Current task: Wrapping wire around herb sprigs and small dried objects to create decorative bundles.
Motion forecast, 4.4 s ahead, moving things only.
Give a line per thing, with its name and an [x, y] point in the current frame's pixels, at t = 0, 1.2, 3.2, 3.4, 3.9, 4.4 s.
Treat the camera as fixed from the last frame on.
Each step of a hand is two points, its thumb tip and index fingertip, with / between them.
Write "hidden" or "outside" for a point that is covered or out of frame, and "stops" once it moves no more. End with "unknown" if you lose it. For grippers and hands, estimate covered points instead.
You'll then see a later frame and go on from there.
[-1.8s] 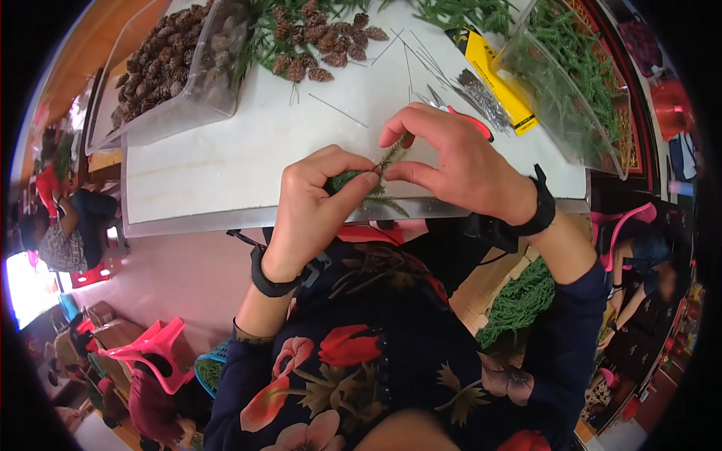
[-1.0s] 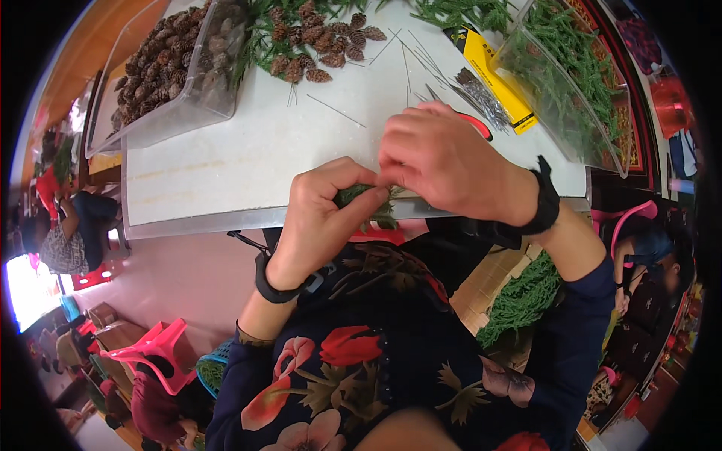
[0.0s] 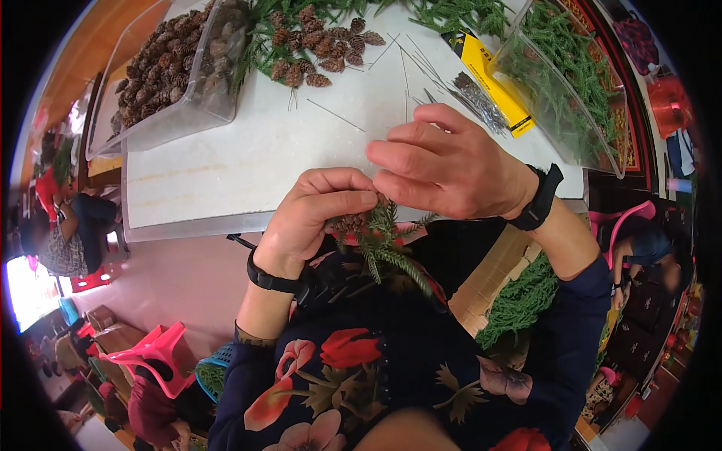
green sprig bundle with wired pine cone: [375, 228] [378, 185] hidden [362, 185] [367, 184] [359, 173]
red and black needle-nose pliers: [434, 104] [444, 118] [406, 166] [405, 163] [399, 145] [402, 167]
left hand: [368, 196]/[377, 193] [357, 174]/[365, 165] unknown
right hand: [402, 185]/[386, 175] [427, 152]/[435, 127] [427, 188]/[426, 164] [426, 185]/[426, 163] [447, 131]/[444, 123] [419, 202]/[406, 189]

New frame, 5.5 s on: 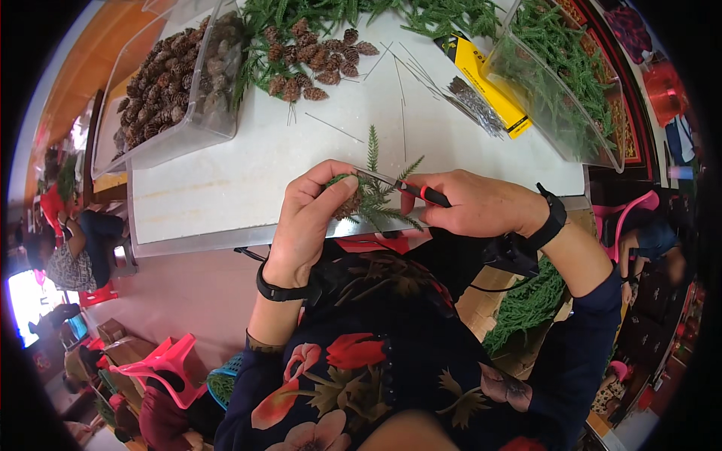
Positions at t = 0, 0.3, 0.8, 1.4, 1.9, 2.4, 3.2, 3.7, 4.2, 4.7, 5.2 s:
green sprig bundle with wired pine cone: [365, 197] [360, 193] [358, 197] [356, 198] [366, 195] [377, 182] [359, 175] [362, 182] [366, 185] [365, 182] [366, 190]
red and black needle-nose pliers: [406, 187] [409, 172] [400, 165] [400, 169] [401, 157] [401, 138] [407, 168] [406, 173] [407, 178] [411, 166] [409, 164]
left hand: [351, 181]/[360, 177] [344, 174]/[354, 167] [338, 168]/[345, 159] [338, 171]/[345, 164] [343, 166]/[353, 163] [362, 160]/[374, 156] [349, 166]/[358, 154] [347, 167]/[360, 160] [352, 166]/[358, 156] [346, 164]/[351, 160] [346, 163]/[355, 159]
right hand: [426, 222]/[413, 211] [430, 207]/[418, 185] [429, 181]/[418, 147] [428, 194]/[419, 156] [444, 161]/[433, 141] [446, 121]/[442, 110] [417, 197]/[409, 177] [418, 201]/[415, 189] [417, 210]/[418, 191] [426, 197]/[434, 171] [444, 158]/[432, 130]

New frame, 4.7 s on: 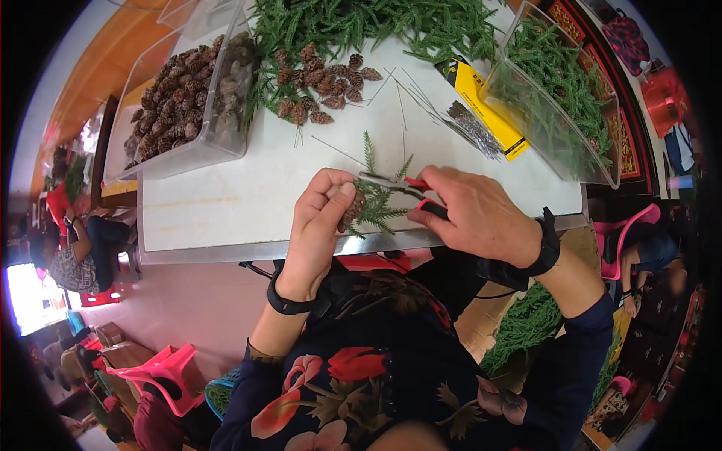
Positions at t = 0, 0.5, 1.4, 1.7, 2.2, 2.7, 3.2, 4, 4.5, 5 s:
green sprig bundle with wired pine cone: [367, 204] [368, 211] [366, 202] [370, 215] [365, 217] [362, 207] [350, 194] [357, 200] [358, 185] [363, 205]
red and black needle-nose pliers: [411, 189] [409, 187] [415, 192] [413, 196] [410, 197] [407, 185] [393, 189] [404, 190] [405, 174] [414, 185]
left hand: [350, 186]/[355, 182] [349, 185]/[358, 182] [361, 204]/[350, 166] [357, 204]/[349, 166] [349, 203]/[346, 168] [345, 192]/[337, 161] [340, 194]/[327, 164] [355, 198]/[352, 190] [356, 185]/[356, 172] [352, 190]/[364, 182]
right hand: [424, 218]/[432, 194] [442, 182]/[430, 156] [428, 222]/[430, 193] [435, 222]/[430, 193] [437, 213]/[432, 188] [415, 216]/[432, 196] [401, 215]/[422, 198] [412, 209]/[429, 192] [407, 202]/[425, 188] [419, 209]/[425, 186]

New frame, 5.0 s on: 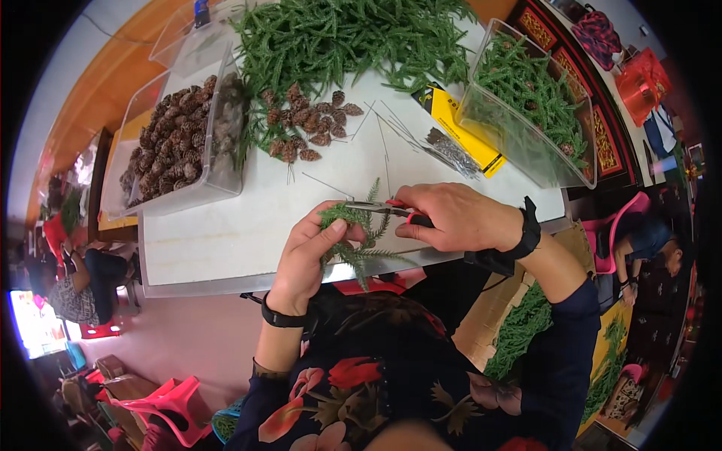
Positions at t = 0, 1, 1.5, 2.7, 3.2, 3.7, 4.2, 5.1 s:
green sprig bundle with wired pine cone: [353, 233] [353, 237] [344, 255] [341, 228] [432, 148] hidden hidden hidden
red and black needle-nose pliers: [398, 211] [393, 215] [389, 223] [382, 217] [484, 186] [471, 197] [461, 200] [469, 186]
left hand: [342, 221]/[353, 212] [337, 224]/[347, 209] [327, 232]/[342, 217] [339, 227]/[339, 207] [308, 259]/[294, 227] [276, 241]/[272, 245] [266, 249]/[266, 260] [286, 237]/[279, 256]
right hand: [404, 233]/[408, 211] [400, 236]/[411, 210] [400, 237]/[402, 218] [382, 235]/[390, 214] [480, 197]/[470, 197] [456, 214]/[452, 208] [455, 218]/[472, 188] [475, 217]/[475, 213]

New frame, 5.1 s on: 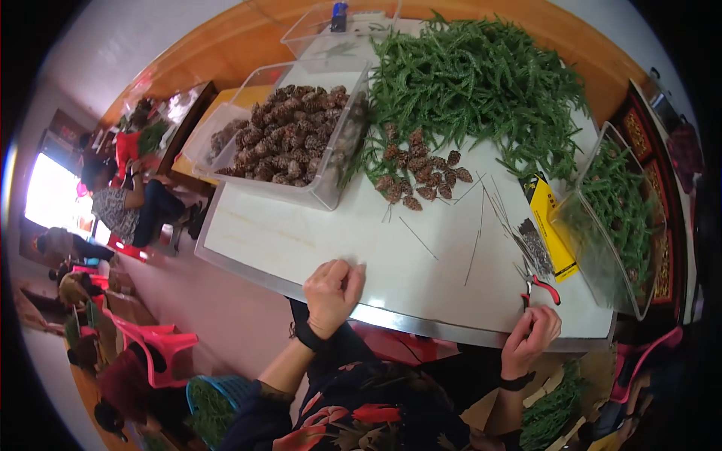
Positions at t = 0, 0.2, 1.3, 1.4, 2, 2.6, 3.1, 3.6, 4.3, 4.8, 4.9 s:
small wired pine cone: hidden hidden hidden [265, 123] [444, 184] [448, 193] [441, 212] [440, 221] stops
small wired pine cone: hidden hidden hidden hidden [468, 199] [467, 198] [492, 192] [457, 202] [452, 211] [468, 201] [468, 202]
left hand: [357, 267]/[344, 281] [352, 267]/[343, 276] [258, 137]/[258, 120] [277, 119]/[280, 102] [436, 190]/[441, 174] [431, 196]/[434, 183] [434, 211]/[440, 200] [445, 196]/[449, 191] [440, 196]/[441, 196] [389, 161]/[373, 148] [388, 160]/[368, 142]
right hand: [529, 315]/[531, 311] [534, 309]/[534, 304] [481, 221]/[483, 211] [475, 205]/[478, 196] [480, 199]/[467, 187] [473, 203]/[472, 183] [502, 191]/[492, 175] [464, 210]/[463, 187] [457, 218]/[452, 205] [470, 206]/[464, 194] unknown

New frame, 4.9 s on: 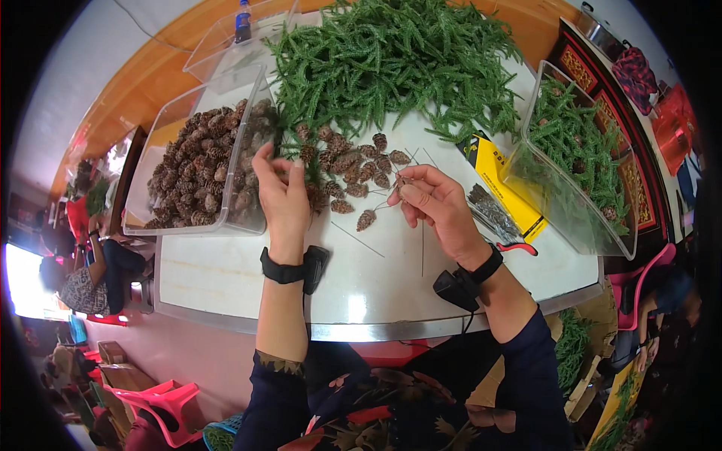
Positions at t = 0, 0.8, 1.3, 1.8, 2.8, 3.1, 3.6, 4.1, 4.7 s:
small wired pine cone: [402, 186] [403, 187] [403, 189] [400, 198] [415, 191] [423, 181] [438, 169] [442, 224] [382, 283]
branched green sprig: hidden [328, 153] [351, 166] [359, 165] [386, 190] [384, 192] [380, 181] [382, 195] [349, 288]
left hand: [307, 165]/[284, 150] [311, 165]/[306, 150] [317, 171]/[325, 162] [324, 173]/[338, 171] [336, 167]/[335, 155] [363, 191]/[362, 177] [358, 186]/[357, 172] [370, 202]/[367, 191] [333, 303]/[336, 288]

